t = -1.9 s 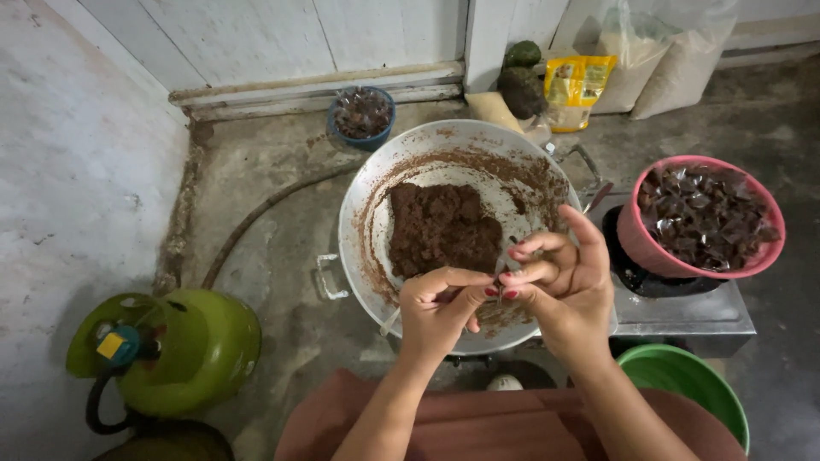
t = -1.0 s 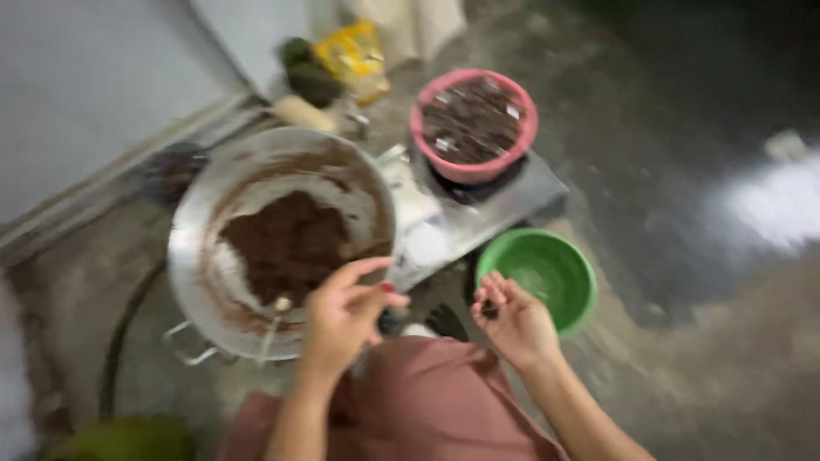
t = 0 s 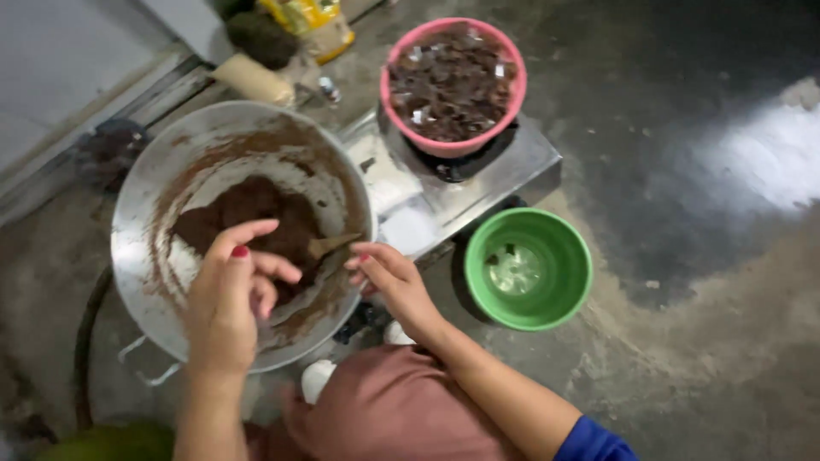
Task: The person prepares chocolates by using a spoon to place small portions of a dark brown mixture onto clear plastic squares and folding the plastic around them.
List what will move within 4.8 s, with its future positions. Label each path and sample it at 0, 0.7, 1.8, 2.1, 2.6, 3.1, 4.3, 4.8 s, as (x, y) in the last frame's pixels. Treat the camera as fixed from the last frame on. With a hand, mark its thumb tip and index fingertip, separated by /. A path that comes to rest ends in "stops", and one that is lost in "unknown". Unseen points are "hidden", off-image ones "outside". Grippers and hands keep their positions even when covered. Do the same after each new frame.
small metal spoon: (232, 353) (232, 353) hidden hidden (247, 234) (246, 243) (136, 212) outside
clear plastic square chocolate wrapper: hidden hidden (80, 354) (91, 298) (136, 287) (147, 272) (83, 268) (76, 250)
left hand: (243, 249)/(272, 227) (138, 243)/(190, 219) (12, 327)/(64, 292) (52, 322)/(59, 282) (115, 275)/(129, 272) (118, 260)/(135, 252) (47, 264)/(69, 251) (48, 249)/(96, 232)
right hand: (363, 258)/(352, 250) (365, 235)/(396, 224) (269, 336)/(265, 329) (280, 304)/(258, 309) (270, 251)/(259, 252) (276, 232)/(263, 236) (199, 182)/(198, 175) (137, 199)/(126, 193)

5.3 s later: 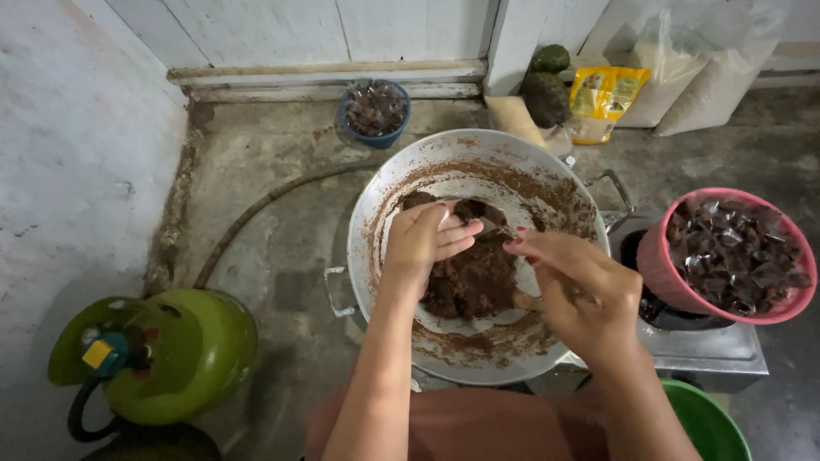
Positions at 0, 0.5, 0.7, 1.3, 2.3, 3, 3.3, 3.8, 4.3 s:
small metal spoon: (515, 234) (517, 237) (509, 233) (507, 236) (522, 237) (500, 280) (510, 294) (524, 308) (524, 308)
clear plastic square chocolate wrapper: (456, 218) (451, 209) (449, 216) (457, 217) (452, 216) (487, 224) (505, 234) (506, 244) (499, 246)
left hand: (447, 205)/(460, 203) (445, 203)/(458, 221) (440, 204)/(461, 199) (443, 205)/(465, 202) (441, 210)/(459, 199) (472, 209)/(491, 203) (488, 228)/(507, 222) (488, 234)/(506, 234) (481, 235)/(498, 237)
right hand: (543, 257)/(517, 249) (547, 248)/(532, 236) (542, 252)/(519, 248) (537, 256)/(514, 252) (544, 247)/(533, 238) (512, 276)/(504, 275) (532, 311)/(532, 315) (532, 275)/(535, 251) (518, 258)/(516, 255)

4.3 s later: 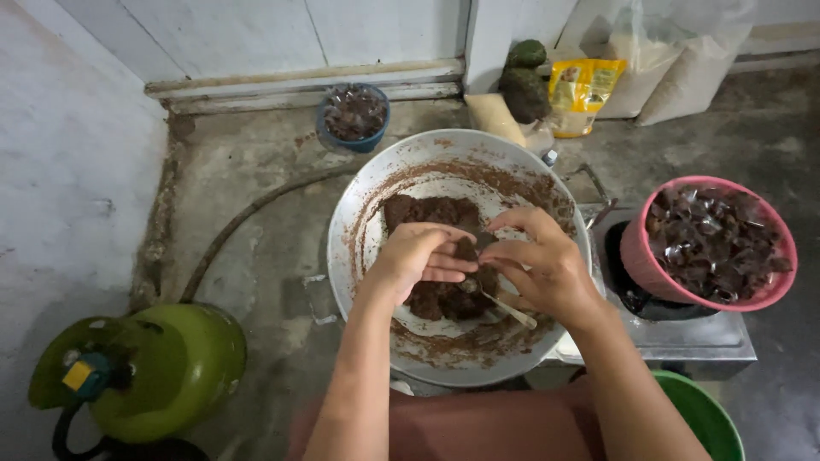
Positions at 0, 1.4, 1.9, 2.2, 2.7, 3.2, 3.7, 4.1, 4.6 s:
clear plastic square chocolate wrapper: (469, 247) (459, 252) (461, 262) (462, 263) (458, 270) (467, 267) (468, 275) (459, 278) (462, 272)
left hand: (451, 237)/(470, 238) (469, 270)/(456, 225) (471, 279)/(457, 233) (475, 282)/(466, 236) (472, 306)/(467, 232) (466, 278)/(470, 217) (459, 290)/(476, 226) (454, 286)/(476, 236) (465, 282)/(457, 267)
right hand: (487, 259)/(484, 256) (479, 250)/(479, 227) (470, 261)/(460, 252) (475, 267)/(466, 260) (469, 267)/(465, 260) (480, 252)/(479, 254) (469, 264)/(469, 263) (464, 274)/(466, 271) (466, 266)/(468, 265)

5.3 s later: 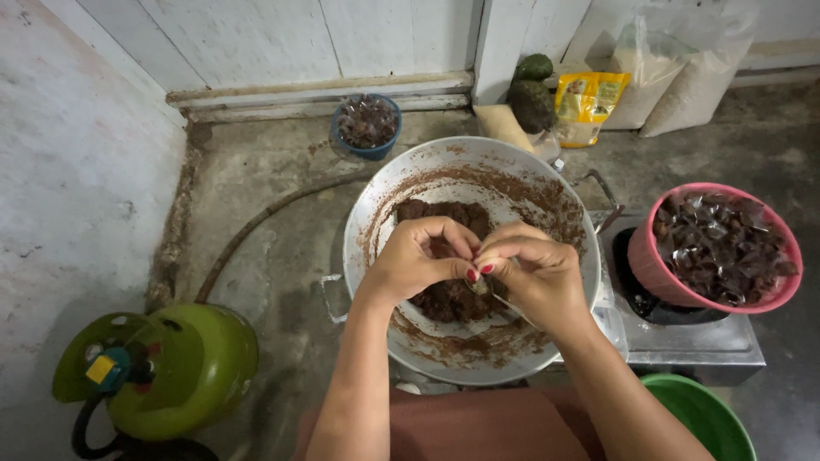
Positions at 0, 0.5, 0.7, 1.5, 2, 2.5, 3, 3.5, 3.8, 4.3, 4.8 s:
clear plastic square chocolate wrapper: (477, 266) (488, 244) (494, 241) (490, 242) (490, 245) (483, 240) (488, 248) (490, 248) (491, 253) (488, 248) (494, 256)
left hand: (483, 273)/(473, 256) (499, 258)/(478, 245) (504, 249)/(491, 234) (482, 241)/(482, 231) (480, 243)/(481, 234) (477, 244)/(476, 233) (483, 252)/(481, 242) (485, 254)/(486, 242) (488, 256)/(486, 244) (487, 255)/(483, 240) (490, 261)/(488, 246)
right hand: (476, 262)/(478, 260) (503, 230)/(502, 234) (501, 231)/(498, 233) (497, 255)/(495, 232) (491, 256)/(493, 229) (488, 250)/(489, 235) (498, 256)/(496, 241) (495, 261)/(494, 246) (504, 261)/(497, 247) (495, 264)/(496, 239) (502, 264)/(501, 247)

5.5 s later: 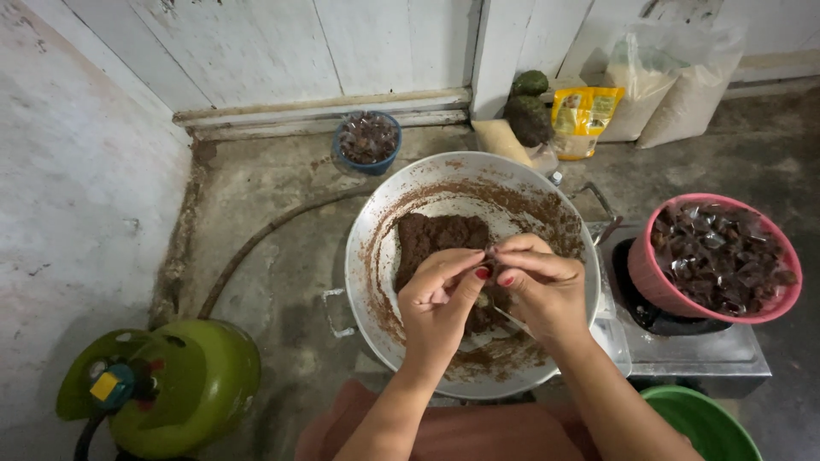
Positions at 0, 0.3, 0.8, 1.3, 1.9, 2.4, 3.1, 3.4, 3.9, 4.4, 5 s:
clear plastic square chocolate wrapper: (492, 264) (493, 265) (503, 263) (483, 260) (489, 266) (490, 271) (496, 266) (537, 283) (649, 445) outside (634, 421)
left hand: (484, 268)/(484, 251) (489, 271)/(486, 256) (486, 270)/(487, 254) (481, 270)/(480, 251) (488, 277)/(484, 257) (490, 277)/(485, 262) (485, 270)/(481, 251) (520, 284)/(513, 256) (618, 407)/(630, 381) outside/(597, 440) (594, 431)/(614, 445)
right hand: (502, 275)/(503, 256) (499, 274)/(502, 258) (531, 251)/(508, 240) (497, 261)/(493, 251) (495, 269)/(493, 255) (495, 277)/(495, 264) (548, 240)/(505, 221) (577, 281)/(547, 256) (703, 449)/(646, 396) outside/(642, 459) (631, 455)/(623, 448)

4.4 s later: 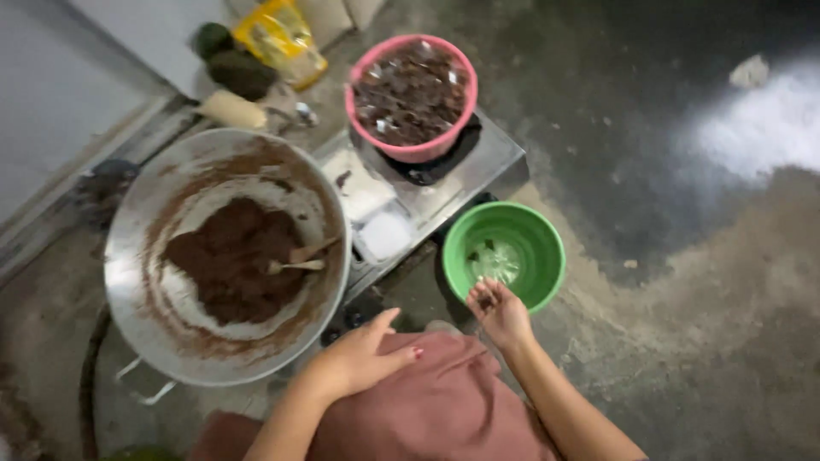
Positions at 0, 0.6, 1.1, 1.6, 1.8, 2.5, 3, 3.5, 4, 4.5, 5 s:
clear plastic square chocolate wrapper: (487, 301) (474, 257) (474, 257) (474, 257) (474, 257) (474, 257) hidden hidden hidden hidden hidden
clear plastic square: hidden hidden hidden hidden (386, 235) (269, 225) (205, 239) (181, 271) (209, 258) (173, 259) (137, 262)
left hand: (417, 353)/(395, 309) (404, 300)/(425, 298) (389, 318)/(400, 320) (405, 320)/(412, 324) (411, 316)/(422, 321) (245, 215)/(269, 203) (191, 245)/(190, 238) (137, 253)/(147, 250) (92, 273)/(90, 289) (127, 270)/(147, 267) (129, 271)/(142, 264)
right hand: (490, 283)/(486, 281) (496, 280)/(493, 278) (408, 262)/(410, 261) (389, 251)/(388, 239) (388, 239)/(389, 236) (275, 206)/(260, 219) (220, 210)/(199, 214) (188, 239)/(219, 279) (199, 233)/(206, 249) (199, 256)/(221, 265) (330, 252)/(336, 247)

